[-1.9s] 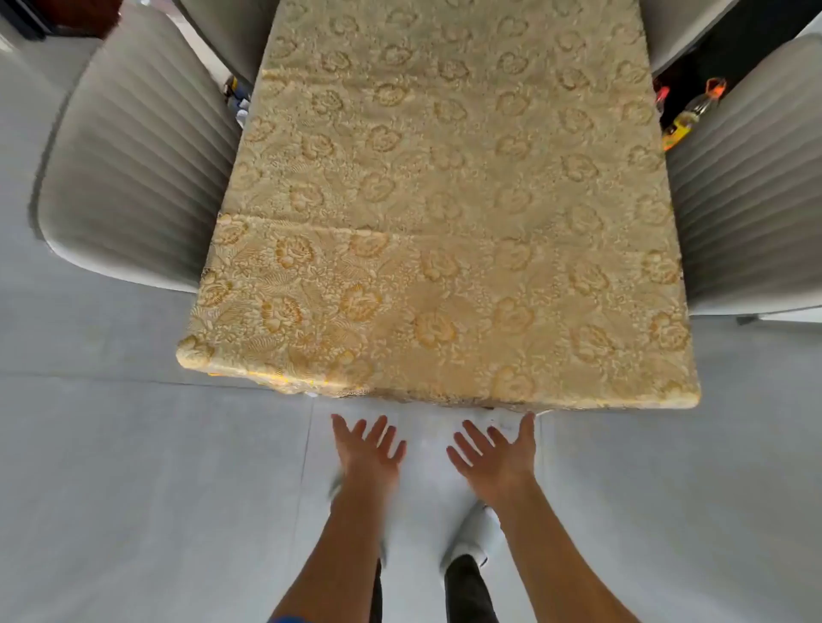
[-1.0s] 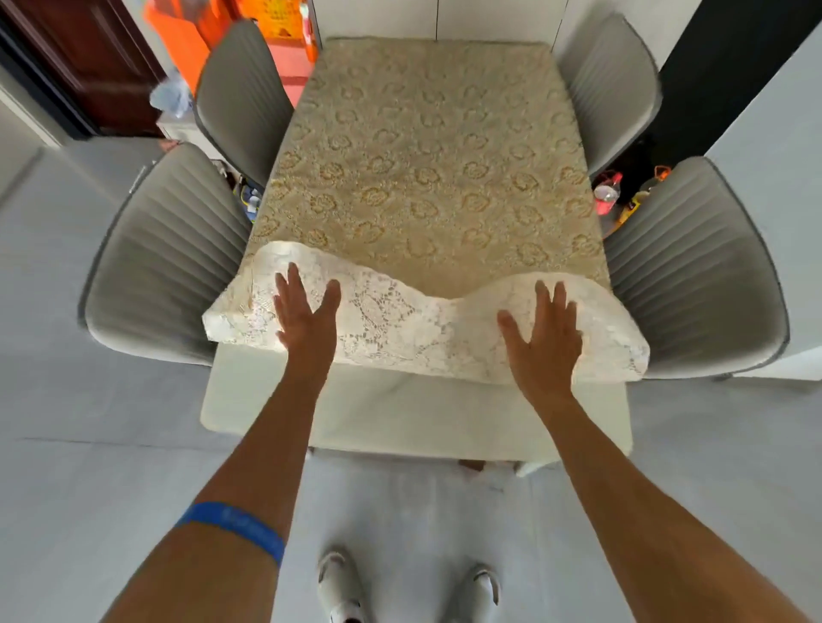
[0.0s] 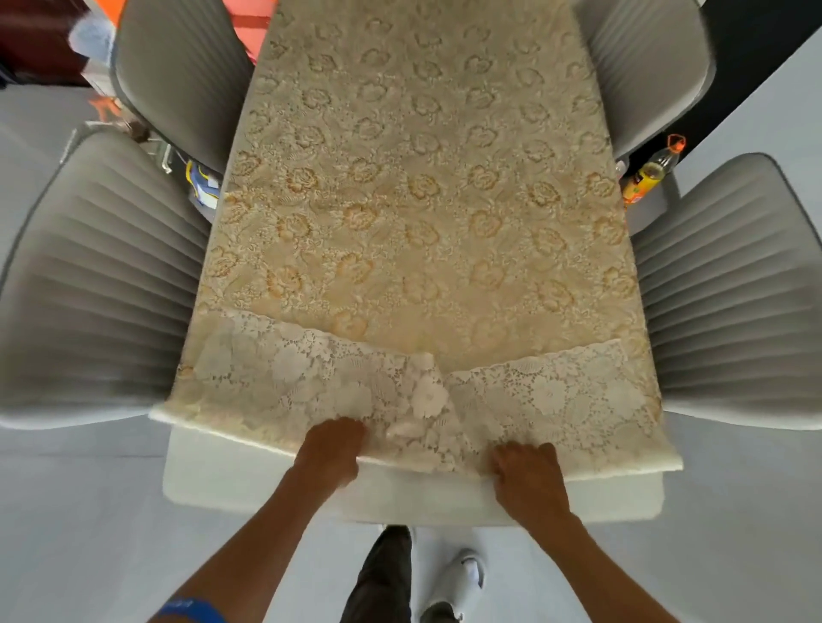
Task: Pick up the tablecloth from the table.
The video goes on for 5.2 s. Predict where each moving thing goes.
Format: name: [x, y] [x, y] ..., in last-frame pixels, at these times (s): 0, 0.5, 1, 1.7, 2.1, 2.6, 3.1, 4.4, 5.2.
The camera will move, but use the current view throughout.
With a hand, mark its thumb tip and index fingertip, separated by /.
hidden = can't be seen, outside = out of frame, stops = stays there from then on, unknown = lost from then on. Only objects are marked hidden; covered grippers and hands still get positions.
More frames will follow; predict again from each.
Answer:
gold and cream lace tablecloth: [421, 225] [425, 269] [422, 262] [421, 262] [418, 196] [420, 194] [463, 396] [468, 289] [488, 248]
left hand: [339, 469]/[356, 458] [363, 473]/[363, 399] [356, 449]/[365, 428] [336, 348]/[334, 345] [374, 360]/[379, 317] [366, 334]/[375, 315] [413, 579]/[417, 571] [449, 287]/[440, 259] [510, 189]/[497, 143]
right hand: [514, 493]/[504, 484] [529, 481]/[523, 417] [550, 461]/[537, 461] [561, 347]/[555, 324] [518, 359]/[515, 302] [528, 313]/[521, 300] outside/[599, 596] [548, 273]/[552, 270] [544, 266]/[550, 242]

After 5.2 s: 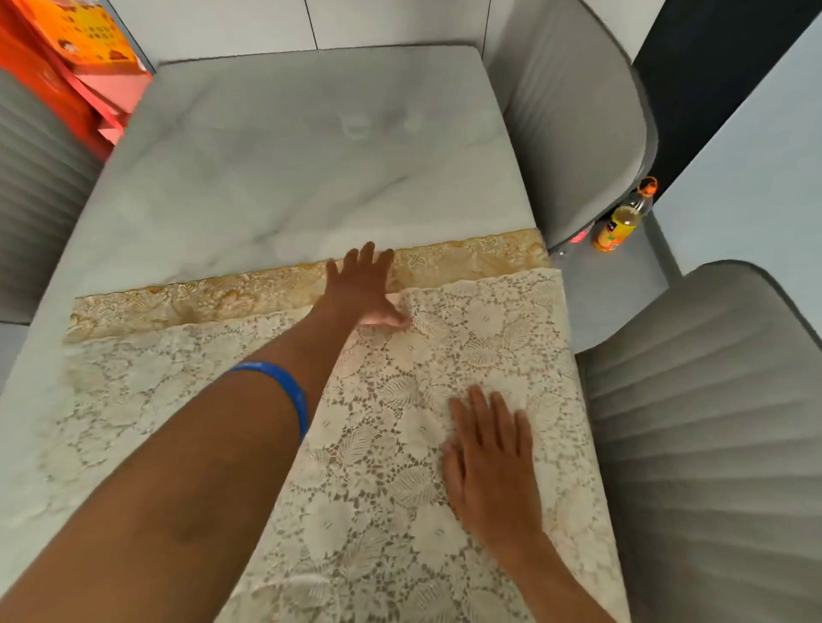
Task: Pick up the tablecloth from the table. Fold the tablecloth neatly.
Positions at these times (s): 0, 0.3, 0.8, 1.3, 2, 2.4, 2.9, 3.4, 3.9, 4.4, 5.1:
gold and cream lace tablecloth: [366, 424] [360, 425] [345, 483] outside hidden hidden hidden hidden hidden hidden hidden
left hand: [402, 322]/[382, 256] [403, 322]/[384, 272] [383, 366]/[386, 351] outside unknown
right hand: [451, 444]/[461, 399] [450, 445]/[464, 399] [443, 454]/[465, 405] outside unknown

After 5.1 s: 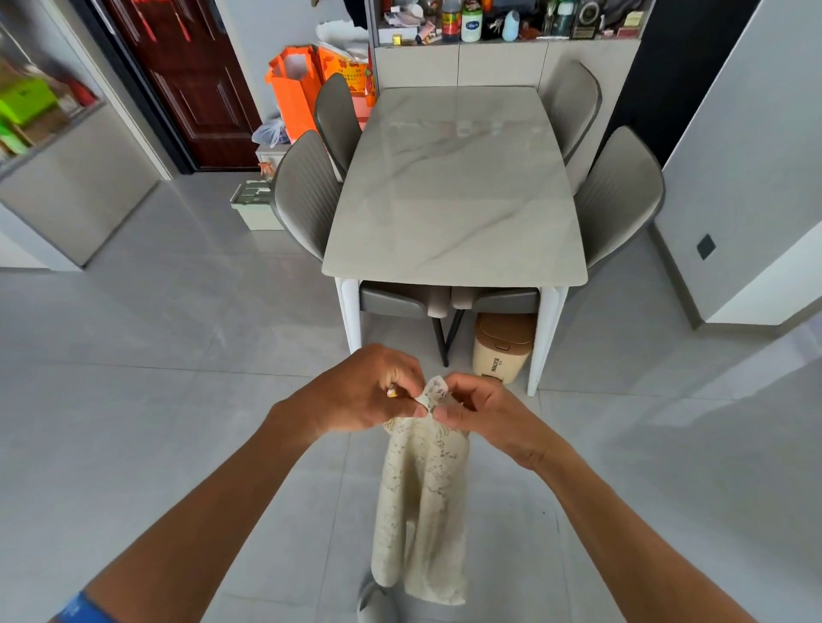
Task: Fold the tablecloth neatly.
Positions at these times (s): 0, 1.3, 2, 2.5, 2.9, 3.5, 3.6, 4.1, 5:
gold and cream lace tablecloth: [424, 488] [459, 482] [464, 498] [419, 382] [382, 352] [327, 365] [325, 378] [364, 428] [410, 449]
left hand: [427, 410]/[424, 407] [462, 344]/[479, 347] [469, 384]/[477, 390] [361, 246]/[370, 251] [341, 212]/[357, 207] [216, 132]/[230, 127] [202, 136]/[221, 137] [188, 298]/[190, 303] [203, 407]/[208, 402]
right hand: [433, 406]/[426, 400] [457, 363]/[451, 371] [460, 360]/[487, 370] [471, 481]/[484, 478] [410, 510]/[421, 461] [373, 572]/[384, 576] [386, 573]/[401, 590] [579, 514]/[568, 503] [642, 391]/[643, 369]

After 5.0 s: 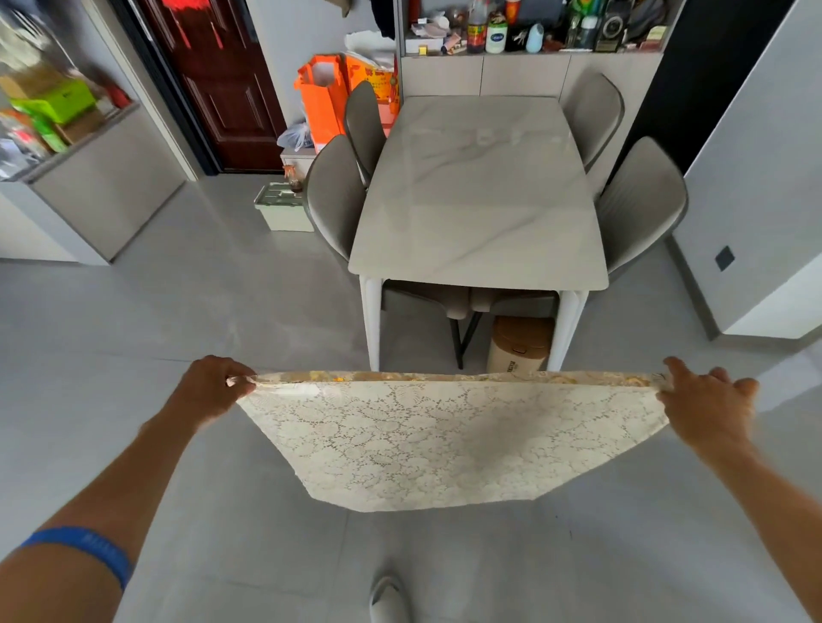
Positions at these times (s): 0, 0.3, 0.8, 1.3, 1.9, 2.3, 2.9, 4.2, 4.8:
gold and cream lace tablecloth: [443, 434] [451, 429] [461, 418] [468, 413] [508, 437] [495, 450] [489, 474] [459, 450] [487, 420]
left hand: [249, 388]/[254, 383] [248, 387]/[250, 382] [242, 389]/[244, 387] [258, 403]/[264, 403] [419, 415]/[439, 433] [357, 420]/[378, 403] [332, 383]/[353, 376] [322, 432]/[352, 445] [417, 383]/[435, 387]
right hand: [668, 387]/[670, 366] [674, 396]/[673, 400] [663, 385]/[665, 389] [667, 364]/[689, 369] [581, 382]/[595, 393] [648, 439]/[650, 449] [665, 421]/[672, 424] [601, 474]/[607, 472] [561, 396]/[563, 415]

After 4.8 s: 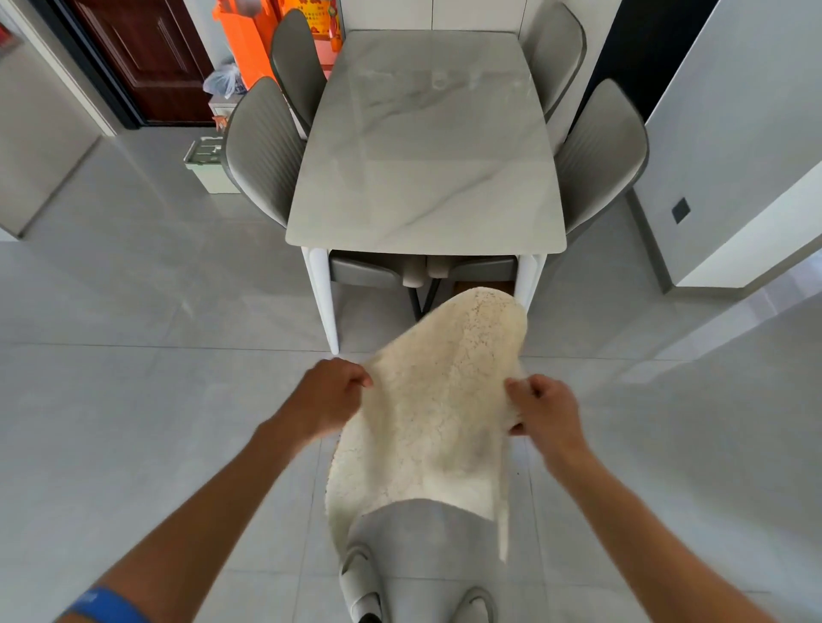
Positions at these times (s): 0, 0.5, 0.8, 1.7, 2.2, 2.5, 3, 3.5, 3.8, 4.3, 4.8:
gold and cream lace tablecloth: [430, 417] [475, 388] [455, 449] [413, 457] [404, 452] [402, 454] [390, 405] [428, 386] [443, 389] [441, 369] [454, 341]
left hand: [350, 381]/[373, 383] [468, 421]/[462, 410] [433, 394]/[434, 405] [420, 379]/[439, 360] [415, 375]/[432, 353] [408, 374]/[434, 355] [337, 343]/[352, 333] [302, 323]/[307, 316] [315, 328]/[314, 326] [319, 311]/[328, 291] [318, 247]/[320, 244]
right hand: [510, 385]/[511, 406] [449, 400]/[435, 400] [474, 395]/[466, 399] [430, 423]/[441, 381] [419, 418]/[437, 378] [412, 417]/[432, 370] [503, 442]/[507, 434] [541, 348]/[543, 341] [564, 320]/[584, 320] [572, 295]/[577, 274] [604, 266]/[623, 269]

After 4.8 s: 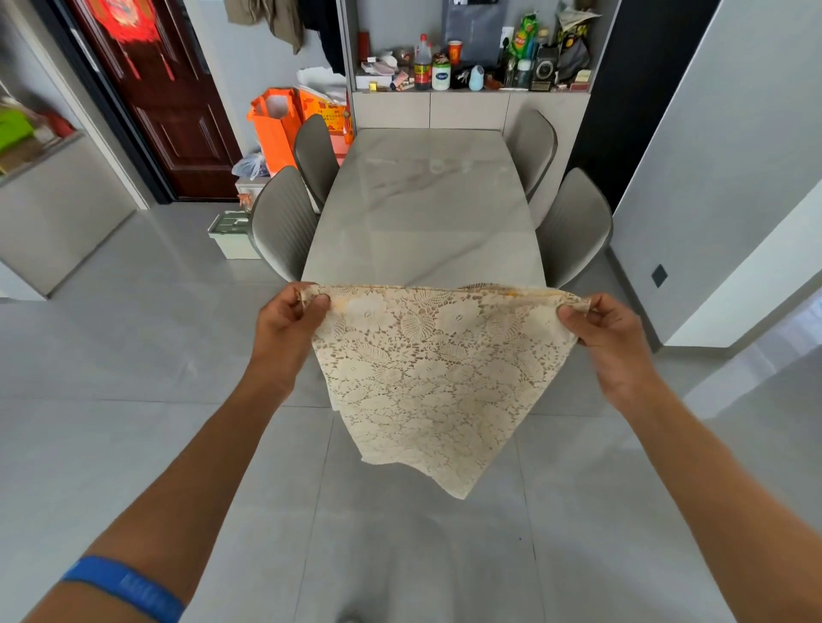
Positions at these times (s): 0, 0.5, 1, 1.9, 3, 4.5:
gold and cream lace tablecloth: [437, 372] [426, 396] [441, 458] [431, 324] [436, 69] [427, 218]
left hand: [331, 297]/[332, 295] [342, 364]/[340, 371] [364, 395]/[363, 363] [354, 228]/[346, 235] outside/[382, 0] [475, 186]/[460, 162]
right hand: [555, 313]/[567, 315] [533, 382]/[528, 389] [527, 388]/[530, 348] [514, 225]/[519, 231] outside [523, 178]/[518, 164]

